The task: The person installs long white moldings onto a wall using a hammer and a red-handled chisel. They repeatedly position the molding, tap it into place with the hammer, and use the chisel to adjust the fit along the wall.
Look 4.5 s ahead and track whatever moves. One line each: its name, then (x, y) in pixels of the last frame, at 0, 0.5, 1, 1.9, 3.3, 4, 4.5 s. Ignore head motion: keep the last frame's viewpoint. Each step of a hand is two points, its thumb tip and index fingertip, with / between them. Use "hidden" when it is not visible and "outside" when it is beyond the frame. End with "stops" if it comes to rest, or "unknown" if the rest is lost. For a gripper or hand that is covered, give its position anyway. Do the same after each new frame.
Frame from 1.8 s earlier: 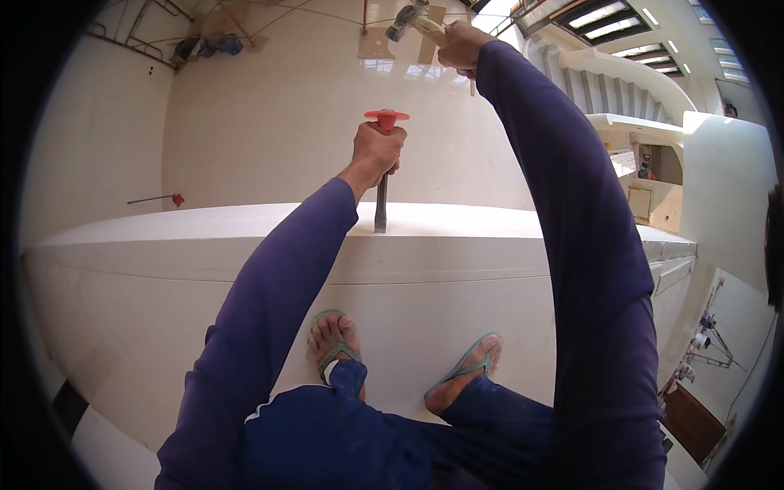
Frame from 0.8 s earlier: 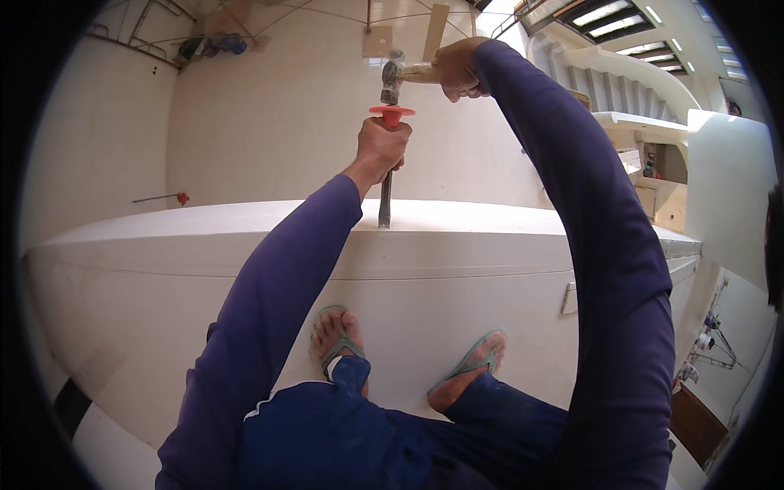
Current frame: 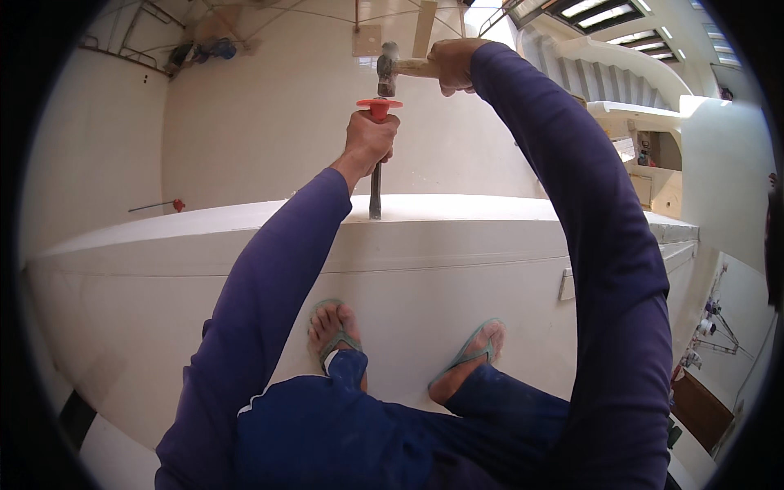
red-handled chisel: (377, 154) (371, 152) (367, 149) (369, 153) (344, 402) (260, 233) (253, 247)
wooden-handled hammer: (426, 69) (558, 317) (530, 339) (538, 328) stops
long white molding strip: (423, 238) (423, 238) (423, 238) (423, 235) (417, 241) (406, 244) (402, 257)
left hand: (394, 122)/(389, 131) (388, 118)/(385, 128) (384, 116)/(379, 126) (385, 122)/(380, 133) (364, 406)/(353, 404) (278, 242)/(274, 225) (271, 256)/(271, 248)
right hand: (451, 90)/(449, 81) (552, 328)/(557, 322) (517, 338)/(525, 344) (406, 234)/(412, 219) (393, 220)/(420, 221) (392, 222)/(421, 221) (394, 249)/(425, 235)

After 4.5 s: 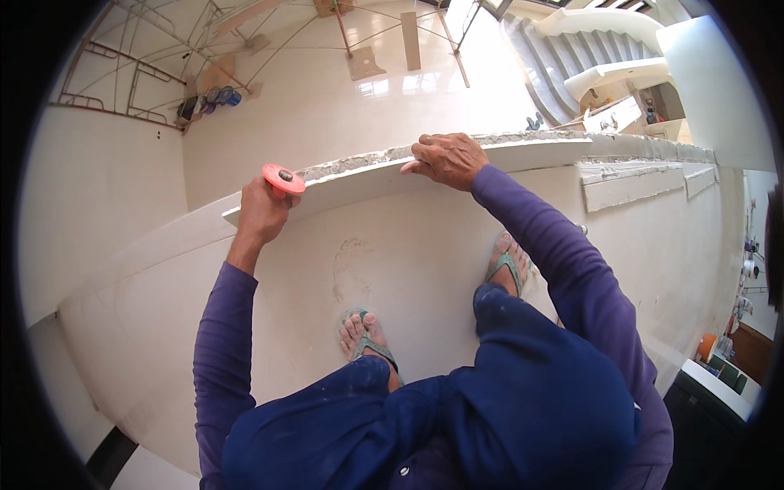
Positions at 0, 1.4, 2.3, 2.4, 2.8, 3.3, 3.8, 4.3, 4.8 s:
red-handled chisel: (276, 190) (302, 287) (281, 276) (276, 278) (279, 277) (282, 273) (277, 274) (296, 327) (226, 380)
long white molding strip: (410, 175) (423, 215) (433, 217) (430, 221) (431, 231) (429, 235) (423, 238) stops
small gray mortar chunk: hidden (380, 172) (380, 172) (380, 172) (380, 172) (380, 172) (380, 172) (384, 173) (477, 290)
left hand: (292, 197)/(291, 190) (314, 269)/(310, 263) (303, 282)/(288, 244) (299, 285)/(285, 248) (301, 284)/(291, 253) (308, 288)/(297, 252) (302, 288)/(295, 255) (318, 335)/(317, 319) (253, 387)/(252, 380)
right hand: (403, 171)/(431, 160) (444, 230)/(440, 196) (454, 237)/(442, 193) (449, 242)/(438, 200) (454, 251)/(445, 211) (444, 351)/(449, 328) (383, 259)/(389, 247) (385, 184)/(389, 169) (504, 251)/(511, 231)

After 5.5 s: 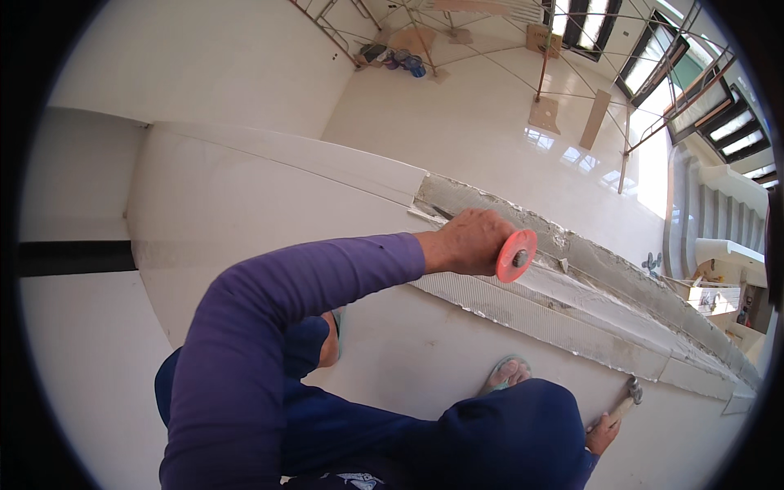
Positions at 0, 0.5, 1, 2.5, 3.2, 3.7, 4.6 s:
red-handled chisel: (480, 240) (483, 219) (471, 171) (446, 170) (465, 182) (473, 188) (479, 193)
wooden-handled hammer: (619, 412) (628, 395) (478, 249) (378, 176) (441, 207) (467, 236) (460, 246)
left hand: (502, 262)/(498, 249) (506, 234)/(502, 225) (491, 189)/(497, 183) (459, 184)/(470, 181) (482, 200)/(488, 196) (493, 207)/(496, 203) (496, 211)/(504, 206)
right hand: (608, 413)/(614, 414) (616, 393)/(614, 396) (492, 266)/(510, 274) (431, 196)/(452, 216) (485, 210)/(491, 236) (497, 240)/(500, 257) (492, 242)/(497, 258)

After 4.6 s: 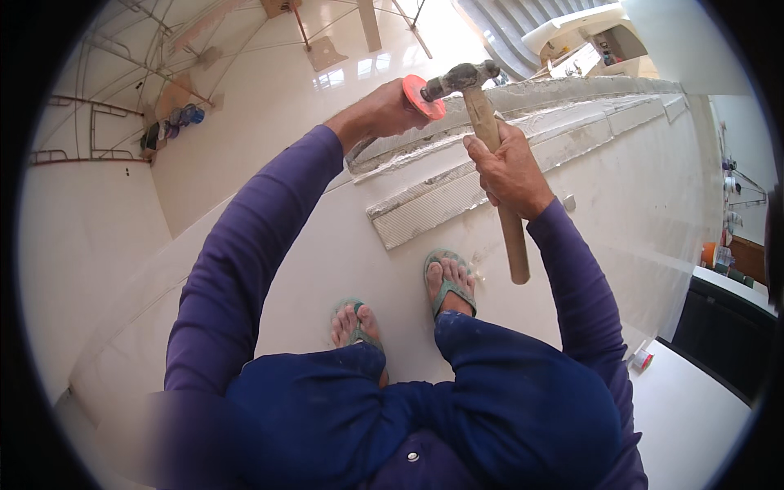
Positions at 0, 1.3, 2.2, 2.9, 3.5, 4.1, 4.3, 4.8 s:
red-handled chisel: (402, 114) (404, 117) (401, 117) (402, 121) (399, 127) (403, 129) (412, 130) (412, 129)
wooden-handled hammer: (489, 137) (511, 135) (520, 222) (495, 266) stops
left hand: (431, 114)/(431, 106) (431, 119)/(429, 110) (430, 121)/(428, 108) (433, 122)/(425, 118) (306, 150)/(298, 145) (285, 176)/(278, 171) stops
right hand: (475, 127)/(483, 138) (471, 139)/(481, 147) (501, 224)/(511, 225) (495, 206)/(514, 196) (423, 85)/(432, 93) (431, 91)/(432, 103) (431, 99)/(440, 107) (441, 122)/(440, 111)

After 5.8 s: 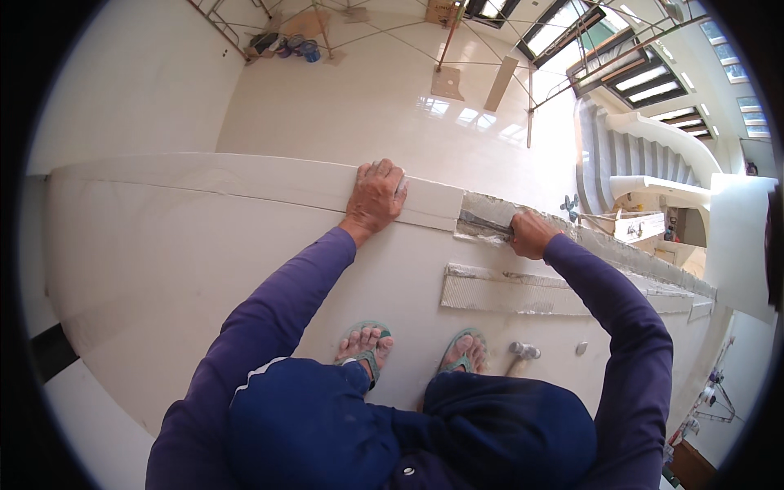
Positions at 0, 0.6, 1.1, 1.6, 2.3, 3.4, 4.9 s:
red-handled chisel: (506, 229) (499, 232) (497, 235) (528, 259) (550, 288) (520, 355) (520, 355)
left hand: (405, 185)/(400, 176) (407, 188)/(400, 179) (410, 188)/(402, 177) (409, 187)/(400, 177) (399, 184)/(392, 176) (393, 224)/(393, 177) (280, 130)/(264, 152)
right hand: (518, 238)/(523, 238) (517, 235)/(521, 236) (515, 239)/(523, 240) (528, 262)/(542, 254) (530, 286)/(537, 281) (429, 231)/(444, 186) (448, 227)/(463, 188)

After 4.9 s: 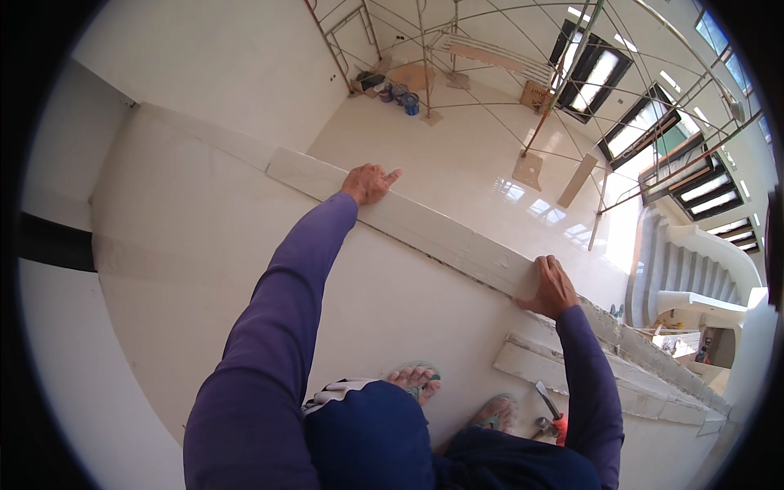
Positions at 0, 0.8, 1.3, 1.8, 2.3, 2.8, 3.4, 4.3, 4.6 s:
red-handled chisel: (556, 416) (556, 416) (556, 416) (556, 416) (556, 416) (556, 416) (575, 406) (141, 475) (143, 480)
wooden-handled hammer: (541, 430) (541, 430) (541, 430) (541, 430) (541, 430) (541, 430) (523, 443) hidden hidden
long white molding strip: (408, 223) (393, 242) (380, 269) (360, 272) (351, 262) (373, 257) (366, 264) stops
left hand: (400, 170)/(378, 184) (363, 202)/(347, 210) (321, 245)/(310, 246) (299, 234)/(298, 239) (286, 226)/(281, 239) (480, 329)/(485, 328) (558, 426)/(563, 421) (166, 488)/(158, 486) unknown
right hand: (518, 300)/(540, 270) (523, 319)/(527, 307) (496, 358)/(499, 346) (474, 349)/(476, 343) (503, 370)/(516, 362) (558, 446)/(565, 453) (506, 441)/(514, 449) outside outside

